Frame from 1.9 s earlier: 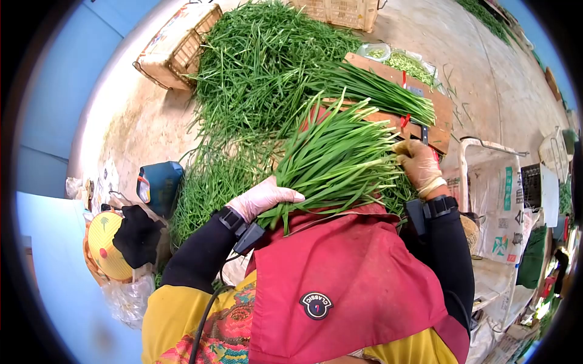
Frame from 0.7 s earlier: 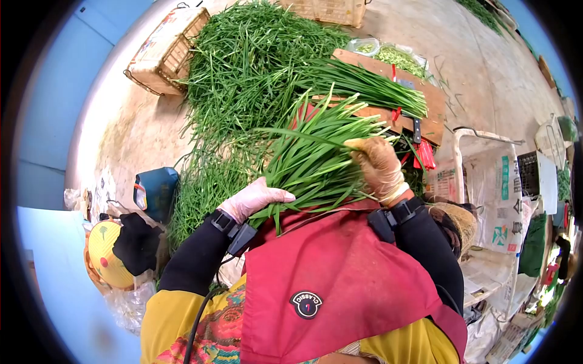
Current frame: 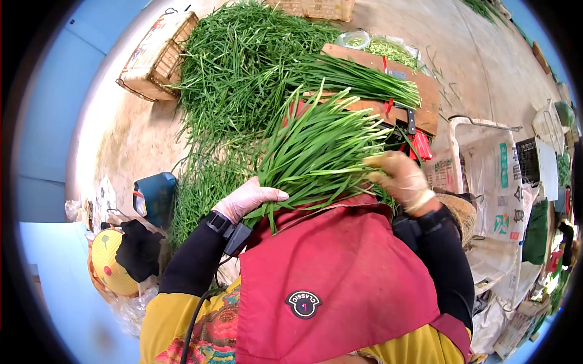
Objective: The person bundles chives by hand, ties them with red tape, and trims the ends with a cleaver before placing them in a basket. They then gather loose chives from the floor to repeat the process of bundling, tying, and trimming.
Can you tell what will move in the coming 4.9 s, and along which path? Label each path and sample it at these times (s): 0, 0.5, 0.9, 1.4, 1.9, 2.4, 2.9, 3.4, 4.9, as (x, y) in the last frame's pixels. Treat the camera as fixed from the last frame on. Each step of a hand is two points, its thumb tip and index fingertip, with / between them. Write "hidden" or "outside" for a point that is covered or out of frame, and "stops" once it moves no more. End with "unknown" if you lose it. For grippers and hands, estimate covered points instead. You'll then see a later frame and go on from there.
large untied bunch of green chives: (314, 157) (314, 154) (316, 151) (299, 142) (316, 153) (322, 155) (319, 153) stops
left hand: (287, 195)/(290, 174) (284, 198)/(291, 174) (286, 202)/(292, 175) (278, 204)/(285, 181) (281, 204)/(289, 175) (283, 205)/(289, 181) (276, 203)/(279, 184) (281, 207)/(285, 188) (279, 204)/(284, 189)
right hand: (373, 173)/(370, 160) (384, 143)/(381, 143) (428, 113)/(421, 109) (236, 208)/(211, 178) (405, 139)/(398, 139) (375, 140)/(370, 132) (436, 132)/(428, 121) (362, 152)/(367, 154) (367, 170)/(364, 161)

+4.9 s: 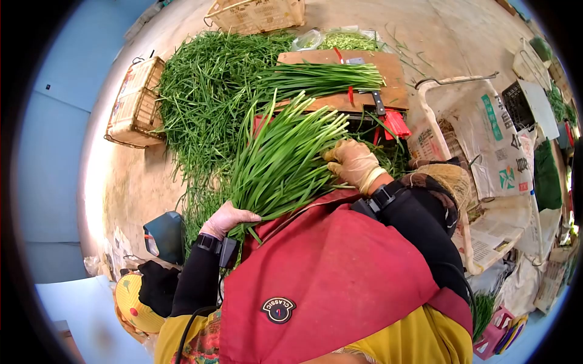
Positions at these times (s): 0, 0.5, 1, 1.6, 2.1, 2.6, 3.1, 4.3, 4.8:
large untied bunch of green chives: (281, 162) (281, 162) (283, 162) (281, 161) (284, 163) (285, 161) (287, 161) (287, 168) (292, 174)
left hand: (257, 216)/(260, 201) (257, 215)/(260, 198) (258, 214)/(260, 200) (259, 213)/(262, 195) (257, 215)/(260, 201) (259, 214)/(263, 197) (257, 217)/(259, 198) (219, 185)/(249, 158) (220, 203)/(247, 179)
right hand: (332, 163)/(328, 156) (330, 172)/(326, 156) (352, 151)/(355, 150) (329, 170)/(316, 158) (338, 192)/(331, 190) (337, 167)/(346, 184) (392, 137)/(389, 139) (403, 135)/(398, 126) (370, 142)/(365, 133)

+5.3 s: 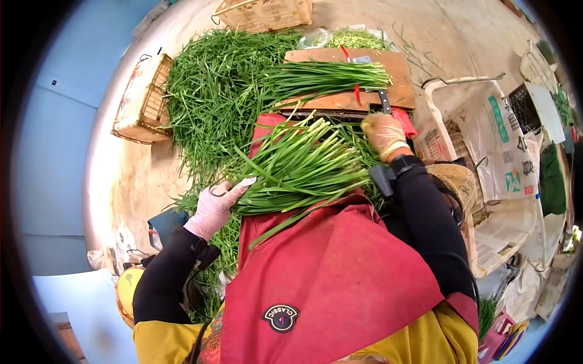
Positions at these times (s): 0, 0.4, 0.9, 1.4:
right hand: (364, 121)/(367, 122) (308, 120)/(310, 103) (385, 139)/(387, 135) (300, 130)/(321, 90)

